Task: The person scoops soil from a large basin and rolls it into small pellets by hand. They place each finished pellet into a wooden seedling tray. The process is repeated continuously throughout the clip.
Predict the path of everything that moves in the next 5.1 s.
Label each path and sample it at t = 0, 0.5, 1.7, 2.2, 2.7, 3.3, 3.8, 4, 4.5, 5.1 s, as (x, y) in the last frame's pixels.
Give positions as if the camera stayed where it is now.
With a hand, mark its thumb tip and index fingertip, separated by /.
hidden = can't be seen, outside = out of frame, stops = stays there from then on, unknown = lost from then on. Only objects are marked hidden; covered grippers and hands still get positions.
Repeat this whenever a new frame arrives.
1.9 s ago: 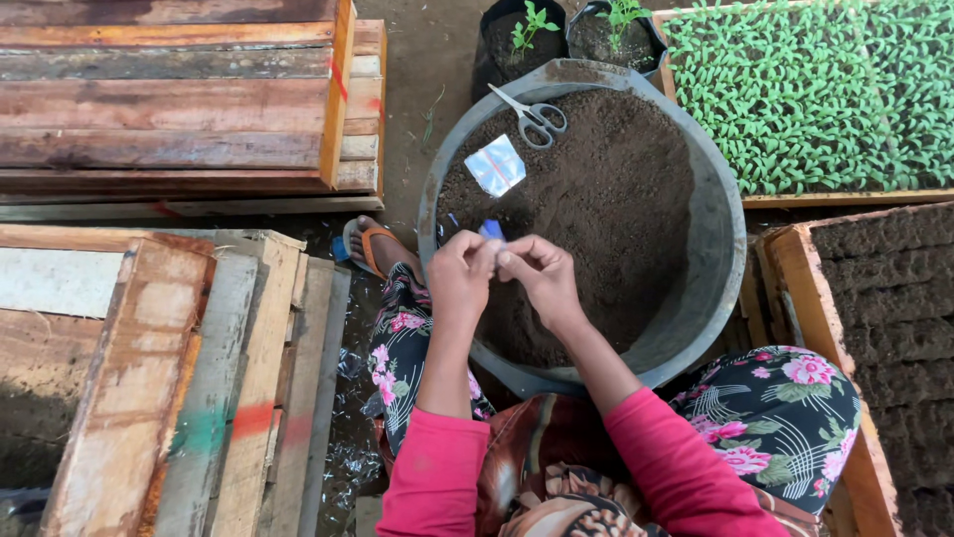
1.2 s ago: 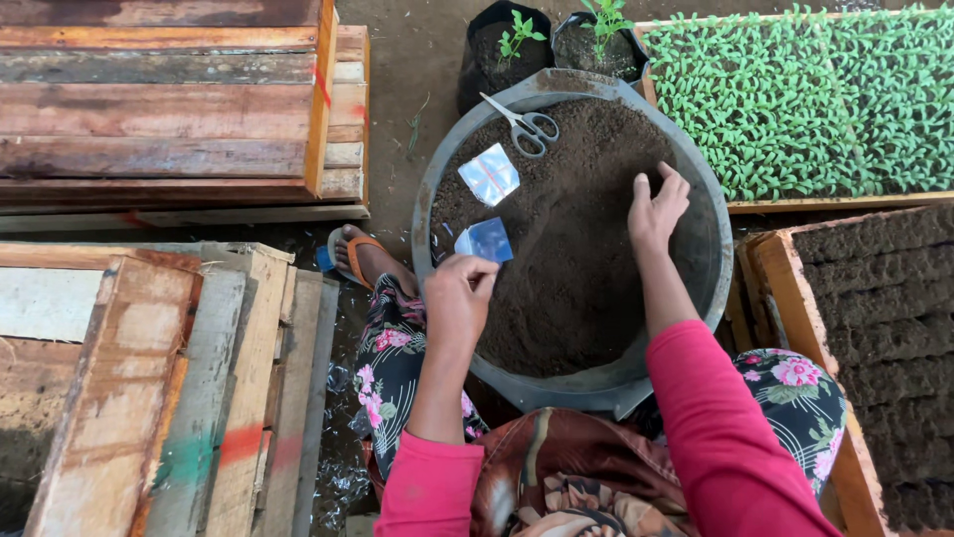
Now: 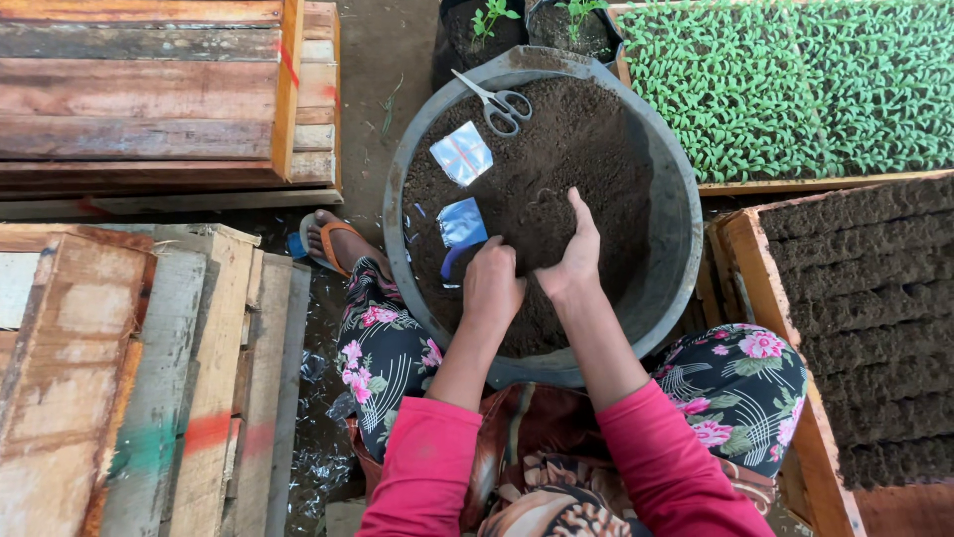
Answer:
small plastic seedling bag: (516, 268) (519, 276) (541, 278) (684, 280) outside hidden hidden hidden hidden hidden
small plastic seedling bag: hidden hidden hidden (536, 283) (536, 283) (536, 283) (527, 274) (518, 262) (542, 258) (538, 263)
left hand: (516, 280)/(512, 260) (519, 276)/(512, 257) (548, 295)/(548, 254) (528, 284)/(516, 284) (510, 302)/(486, 304) (504, 295)/(500, 294) (499, 284)/(492, 283) (508, 276)/(501, 266) (532, 267)/(528, 266) (533, 260)/(538, 267)
right hand: (570, 187)/(541, 190) (561, 191)/(544, 208) (571, 288)/(563, 255) (672, 295)/(687, 264) outside outside (530, 286)/(538, 275) (532, 273)/(533, 261) (556, 259)/(557, 235) (542, 269)/(543, 259)

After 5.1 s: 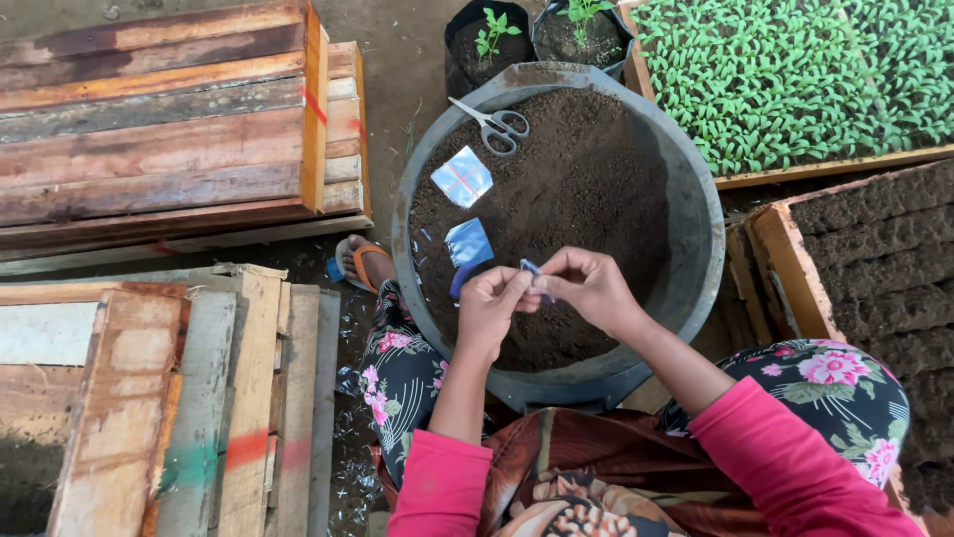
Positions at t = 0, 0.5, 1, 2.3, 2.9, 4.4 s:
small plastic seedling bag: (534, 277) (515, 296) (519, 295) (532, 311) (525, 302) (744, 270)
left hand: (529, 275)/(534, 281) (512, 296)/(513, 291) (520, 301)/(514, 282) (521, 311)/(525, 289) (546, 322)/(539, 296) (541, 308)/(550, 279)
right hand: (538, 283)/(539, 273) (536, 307)/(558, 258) (547, 240)/(544, 240) (545, 309)/(540, 307) (555, 291)/(541, 285) (741, 289)/(740, 255)

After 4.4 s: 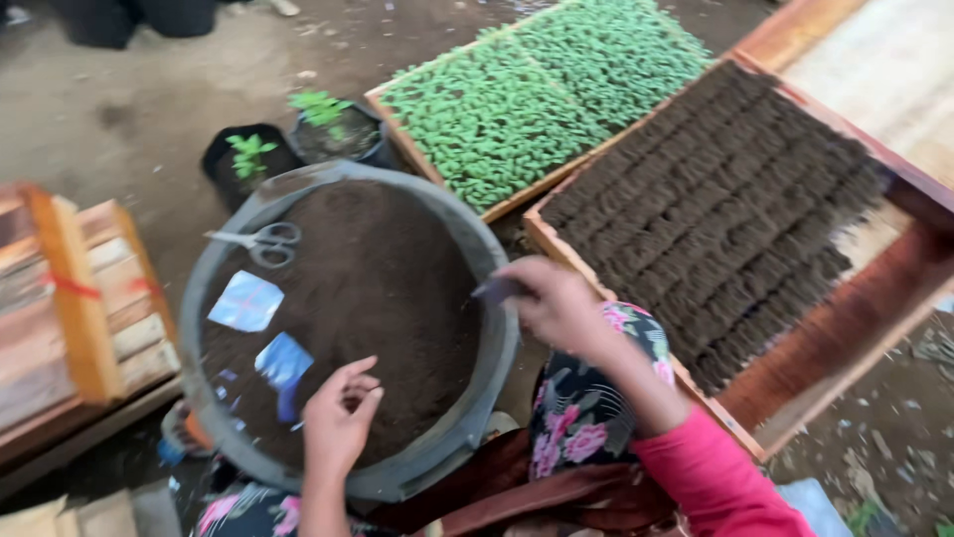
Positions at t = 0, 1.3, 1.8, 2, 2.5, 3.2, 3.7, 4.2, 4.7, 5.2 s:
small bluish plastic seedling bag: (283, 359) (278, 368) (292, 360) (295, 357) (368, 350) (371, 341) (407, 302) stops
left hand: (375, 391)/(373, 361) (264, 401)/(267, 389) (268, 395)/(264, 385) (266, 394)/(262, 383) (349, 384)/(337, 364) (345, 375)/(326, 358) (327, 378)/(327, 381) (334, 381)/(341, 381) (338, 390)/(336, 376) (349, 397)/(340, 380)
right hand: (508, 303)/(492, 279) (581, 214)/(558, 193) (299, 361)/(303, 355) (293, 362)/(294, 358) (358, 377)/(368, 374) (368, 367)/(369, 363) (408, 331)/(403, 310) (365, 367)/(362, 361) (370, 356)/(389, 345) (351, 313)/(337, 321)

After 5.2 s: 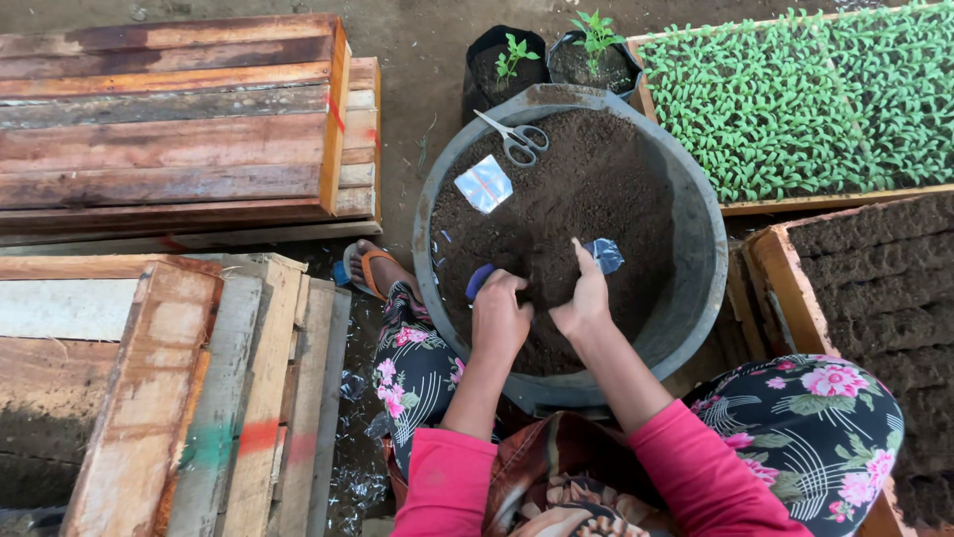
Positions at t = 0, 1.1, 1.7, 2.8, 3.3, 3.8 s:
small plastic seedling bag: (525, 298) (532, 302) (525, 290) (527, 289) (567, 299) outside
left hand: (527, 304)/(526, 286) (526, 308)/(536, 286) (541, 306)/(538, 281) (535, 296)/(536, 297) (576, 324)/(568, 258) (542, 292)/(545, 285)
right hand: (571, 233)/(554, 234) (541, 314)/(533, 305) (553, 300)/(550, 272) (556, 294)/(543, 294) (575, 315)/(566, 289) outside

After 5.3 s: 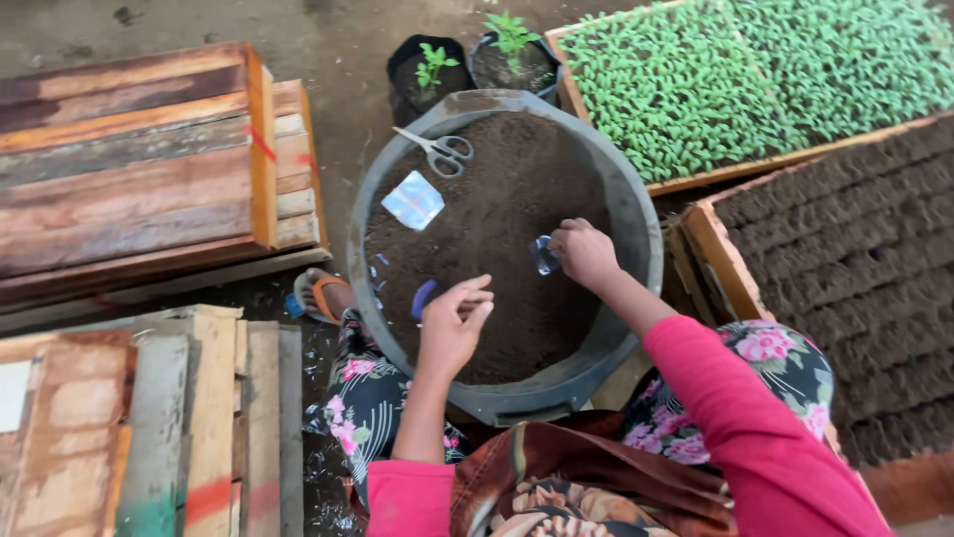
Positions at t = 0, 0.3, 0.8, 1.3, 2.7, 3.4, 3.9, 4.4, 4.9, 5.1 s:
small bluish plastic seedling bag: (544, 254) (543, 257) (493, 265) (486, 272) (482, 300) (479, 300) (488, 291) (496, 298) (515, 303) (546, 301)
left hand: (488, 306)/(488, 278) (490, 299)/(491, 278) (490, 284)/(483, 276) (483, 285)/(481, 287) (488, 307)/(478, 289) (485, 306)/(478, 288) (481, 301)/(482, 282) (505, 322)/(494, 274) (520, 324)/(512, 277) (528, 324)/(521, 280)
right hand: (551, 251)/(553, 251) (552, 252)/(552, 248) (509, 262)/(506, 252) (494, 286)/(493, 269) (513, 230)/(498, 237) (495, 235)/(475, 260) (503, 306)/(500, 306) (522, 293)/(510, 297) (517, 319)/(505, 281) (542, 309)/(541, 285)

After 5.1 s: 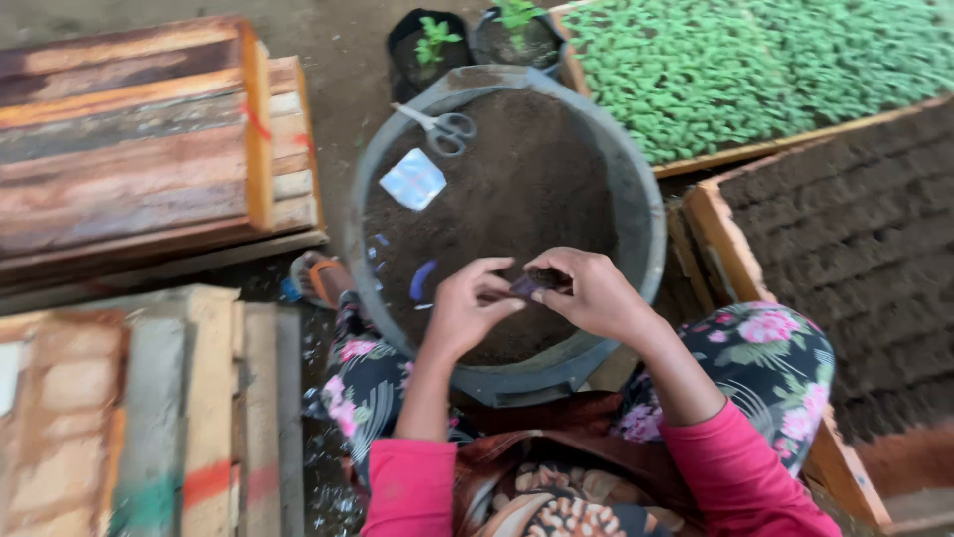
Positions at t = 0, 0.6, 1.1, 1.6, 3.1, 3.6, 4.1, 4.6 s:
small bluish plastic seedling bag: (537, 283) outside outside hidden hidden hidden hidden hidden
small purple plastic seedling bag: hidden hidden hidden hidden (460, 283) (464, 286) (476, 293) (473, 286)
left hand: (520, 308)/(512, 264) (410, 294)/(402, 265) (406, 294)/(407, 285) (408, 283)/(406, 275) (453, 284)/(455, 268) (468, 296)/(462, 278) (477, 296)/(469, 282) (473, 297)/(470, 277)
right hand: (533, 292)/(531, 268) outside outside (795, 176)/(811, 150) (503, 248)/(507, 250) (499, 216)/(479, 223) (498, 205)/(479, 216) (494, 284)/(482, 273)

